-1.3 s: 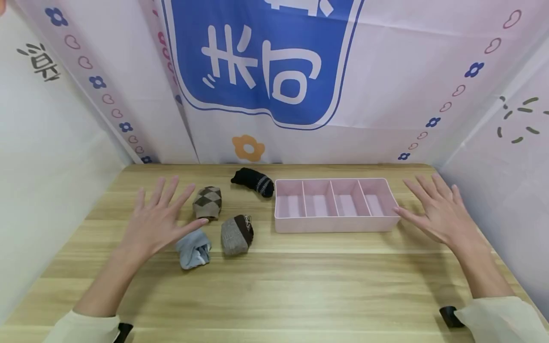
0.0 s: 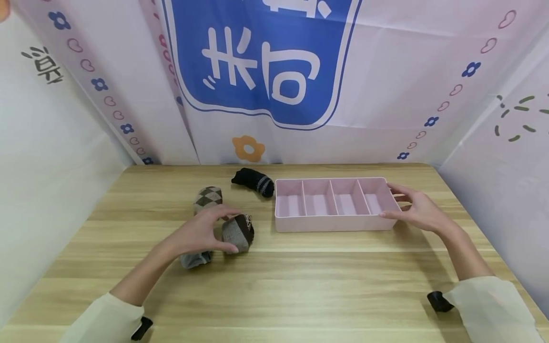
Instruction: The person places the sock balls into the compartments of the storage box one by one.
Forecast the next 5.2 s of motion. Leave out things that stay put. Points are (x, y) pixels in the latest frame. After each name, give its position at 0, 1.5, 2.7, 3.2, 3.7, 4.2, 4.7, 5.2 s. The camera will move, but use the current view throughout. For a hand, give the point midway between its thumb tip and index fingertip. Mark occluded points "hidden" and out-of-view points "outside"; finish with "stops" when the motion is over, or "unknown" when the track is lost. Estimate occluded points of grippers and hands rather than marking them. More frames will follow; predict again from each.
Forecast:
gray and brown sock ball: (238, 233) (239, 233) (262, 199) (282, 192) (301, 183) (325, 180) (346, 180) (365, 180)
left hand: (232, 230) (233, 230) (249, 202) (269, 192) (288, 182) (313, 178) (336, 178) (356, 179)

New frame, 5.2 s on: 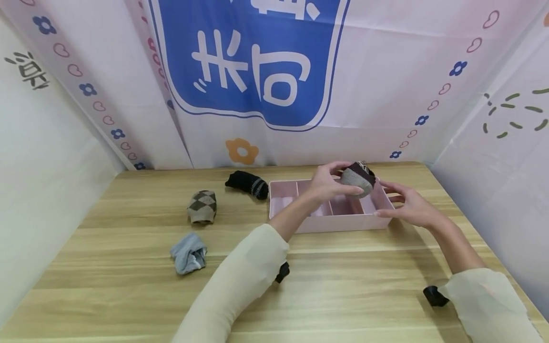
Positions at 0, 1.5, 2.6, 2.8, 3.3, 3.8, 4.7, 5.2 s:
gray and brown sock ball: (358, 180) (370, 198) stops
left hand: (349, 178) (367, 198) (284, 172) (272, 175) (244, 185) (215, 201) (188, 237) (188, 247)

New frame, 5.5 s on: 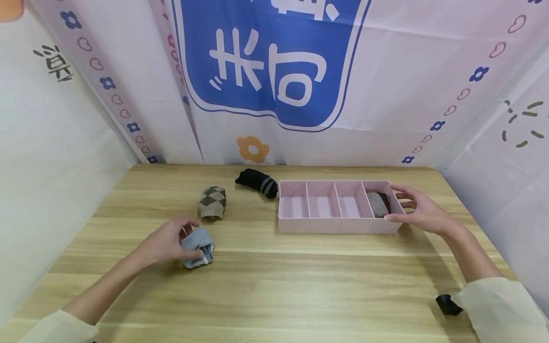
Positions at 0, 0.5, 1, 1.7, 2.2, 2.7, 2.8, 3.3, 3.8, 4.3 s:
light blue sock ball: (198, 248) (200, 247) (203, 244) (225, 231) (252, 215) (278, 204) (284, 202) (313, 194) (335, 190) (354, 195)
left hand: (195, 241) (197, 243) (199, 239) (220, 224) (246, 210) (271, 199) (277, 196) (306, 189) (328, 184) (347, 188)

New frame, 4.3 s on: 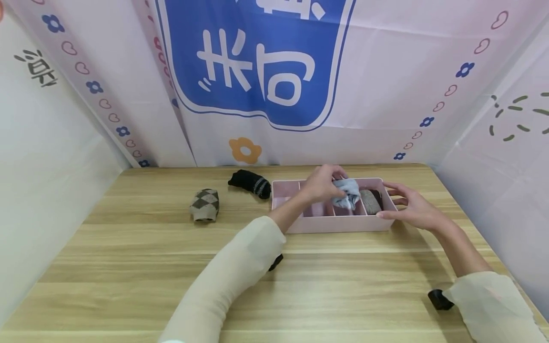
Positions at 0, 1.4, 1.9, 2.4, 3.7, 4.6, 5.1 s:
light blue sock ball: (346, 193) (344, 206) stops
brown argyle sock ball: (205, 205) (205, 205) (205, 205) (205, 205) (205, 205) (208, 204) (220, 198)
left hand: (339, 187) (329, 190) (296, 182) (243, 181) (203, 206) (207, 204) (217, 198)

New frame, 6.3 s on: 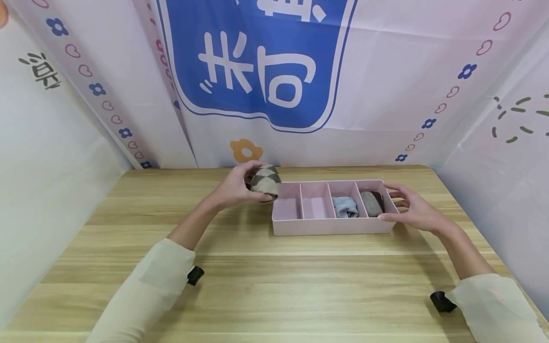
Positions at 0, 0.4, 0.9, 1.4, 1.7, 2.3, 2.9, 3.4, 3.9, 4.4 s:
brown argyle sock ball: (265, 181) (282, 180) (305, 184) (317, 194) (317, 200) (317, 203) stops
left hand: (262, 182) (278, 178) (301, 183) (315, 195) (315, 200) (315, 202) (304, 185) (251, 166) (250, 176) (246, 178)

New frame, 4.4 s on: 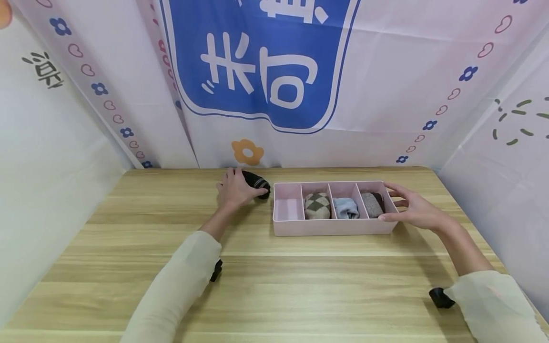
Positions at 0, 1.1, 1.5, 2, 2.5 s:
black striped sock ball: (254, 183) (254, 181) (263, 183) (283, 197) (288, 204)
left hand: (247, 178) (245, 175) (256, 178) (276, 191) (281, 199)

